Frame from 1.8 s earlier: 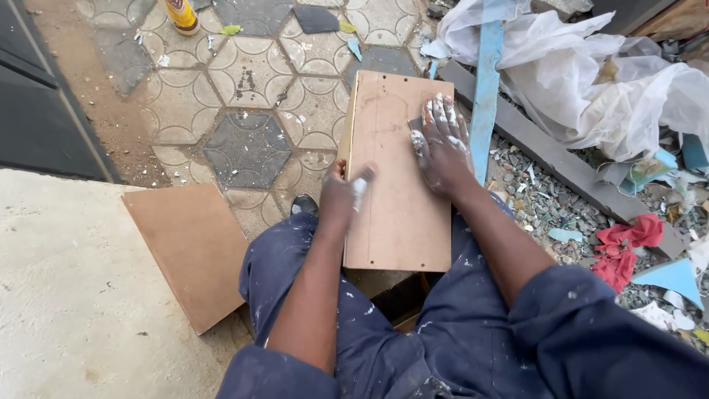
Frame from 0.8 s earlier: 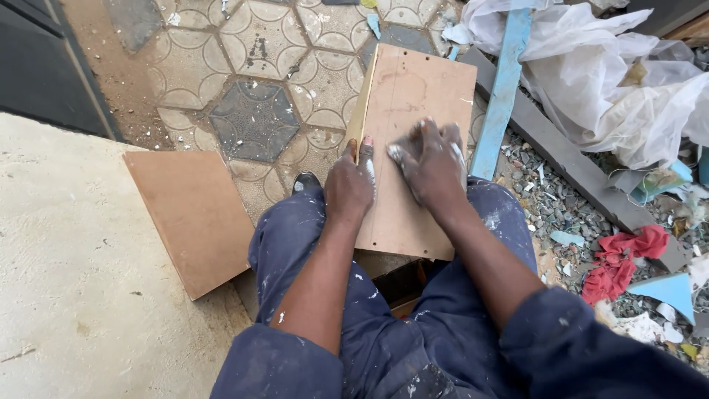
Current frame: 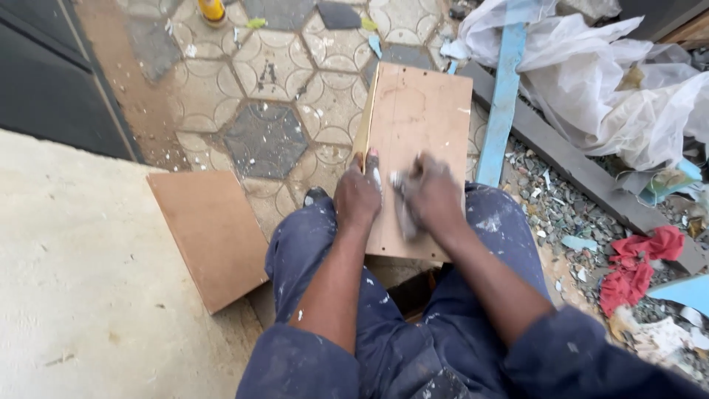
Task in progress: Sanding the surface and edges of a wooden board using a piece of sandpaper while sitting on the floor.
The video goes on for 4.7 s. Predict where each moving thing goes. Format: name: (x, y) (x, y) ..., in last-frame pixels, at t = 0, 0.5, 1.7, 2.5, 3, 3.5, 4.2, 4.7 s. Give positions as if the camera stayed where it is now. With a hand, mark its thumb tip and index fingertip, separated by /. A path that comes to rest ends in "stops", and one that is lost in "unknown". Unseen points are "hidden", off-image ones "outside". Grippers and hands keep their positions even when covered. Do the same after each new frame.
dark folded sandpaper: (410, 205) (414, 181) (410, 154) (430, 148) (407, 158) (388, 214) (382, 215) (399, 169)
right hand: (398, 182)/(413, 176) (400, 160)/(415, 157) (402, 178)/(405, 154) (438, 159)/(435, 143) (409, 168)/(407, 164) (391, 233)/(387, 215) (378, 224)/(380, 224) (410, 191)/(409, 186)

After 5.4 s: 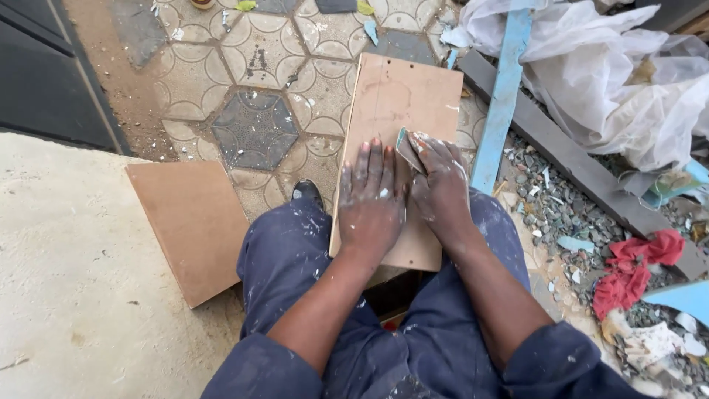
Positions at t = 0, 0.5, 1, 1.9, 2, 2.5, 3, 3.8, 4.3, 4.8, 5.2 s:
light wooden box panel with screw holes: (399, 162) (405, 175) (403, 177) (405, 181) (406, 184) (405, 180) (405, 181) (406, 186) (406, 182) stops
dark folded sandpaper: (411, 151) (403, 153) (400, 100) (400, 102) (401, 105) (410, 133) (410, 148) (410, 104) (404, 138) (410, 99) (439, 84)
left hand: (403, 186)/(390, 149) (369, 82)/(362, 59) (366, 73)/(377, 69) (346, 60)/(370, 68) (342, 63)/(375, 67) (341, 62)/(375, 66) (363, 80)/(374, 76) (351, 77)/(373, 73) (327, 71)/(373, 67) (383, 83)/(371, 77) (385, 88)/(374, 72)
right hand: (419, 176)/(411, 151) (399, 173)/(402, 157) (398, 113)/(400, 89) (392, 115)/(392, 85) (389, 115)/(390, 87) (393, 153)/(390, 136) (397, 166)/(394, 149) (385, 109)/(379, 93) (370, 158)/(371, 148) (384, 116)/(397, 88) (429, 98)/(453, 64)

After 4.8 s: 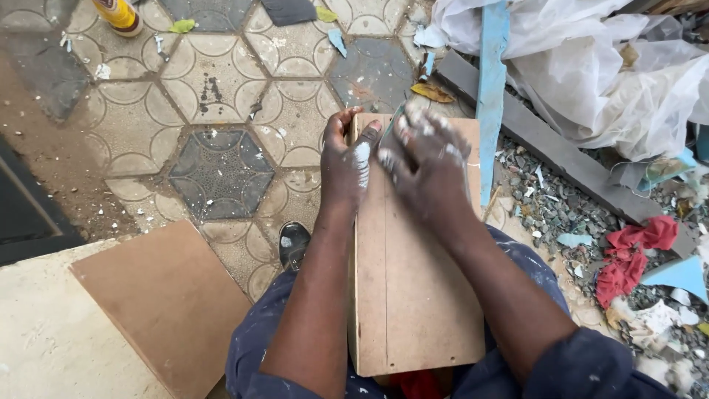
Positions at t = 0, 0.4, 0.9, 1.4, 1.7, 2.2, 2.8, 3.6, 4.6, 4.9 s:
dark folded sandpaper: (412, 137) (442, 113) (425, 150) (418, 152) (417, 153) (413, 154) (411, 156) (412, 156) (414, 151) (424, 145)
left hand: (379, 124)/(361, 112) (385, 133)/(365, 111) (367, 125)/(373, 118) (372, 126)/(376, 119) (371, 126)/(375, 120) (370, 126)/(375, 120) (374, 126)/(374, 119) (376, 124)/(375, 120) (390, 136)/(369, 116) (390, 134)/(371, 123)
right hand: (382, 161)/(394, 124) (432, 131)/(455, 87) (404, 152)/(441, 119) (413, 136)/(422, 110) (405, 131)/(420, 109) (398, 129)/(413, 115) (397, 131)/(414, 113) (397, 132)/(423, 113) (400, 128)/(422, 114) (410, 135)/(434, 105)

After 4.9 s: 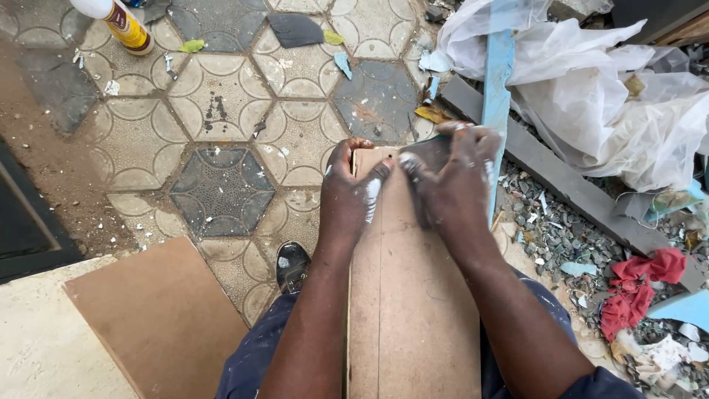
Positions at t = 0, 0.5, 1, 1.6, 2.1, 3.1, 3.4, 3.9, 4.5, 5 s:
dark folded sandpaper: (425, 174) (415, 182) (413, 187) (411, 183) (446, 168) (415, 164) (351, 171) (442, 151) (394, 183) (378, 184)
left hand: (390, 164)/(372, 151) (361, 150)/(373, 147) (359, 148)/(373, 146) (360, 144)/(371, 141) (340, 141)/(354, 138) (302, 143)/(342, 137) (300, 146)/(344, 142) (329, 133)/(347, 143) (333, 135)/(351, 138) (297, 131)/(343, 126)
right hand: (412, 164)/(436, 134) (404, 162)/(416, 149) (404, 160)/(419, 152) (401, 155)/(420, 146) (439, 139)/(451, 142) (399, 200)/(400, 173) (360, 214)/(351, 170) (422, 176)/(424, 168) (380, 231)/(384, 191) (370, 236)/(363, 193)

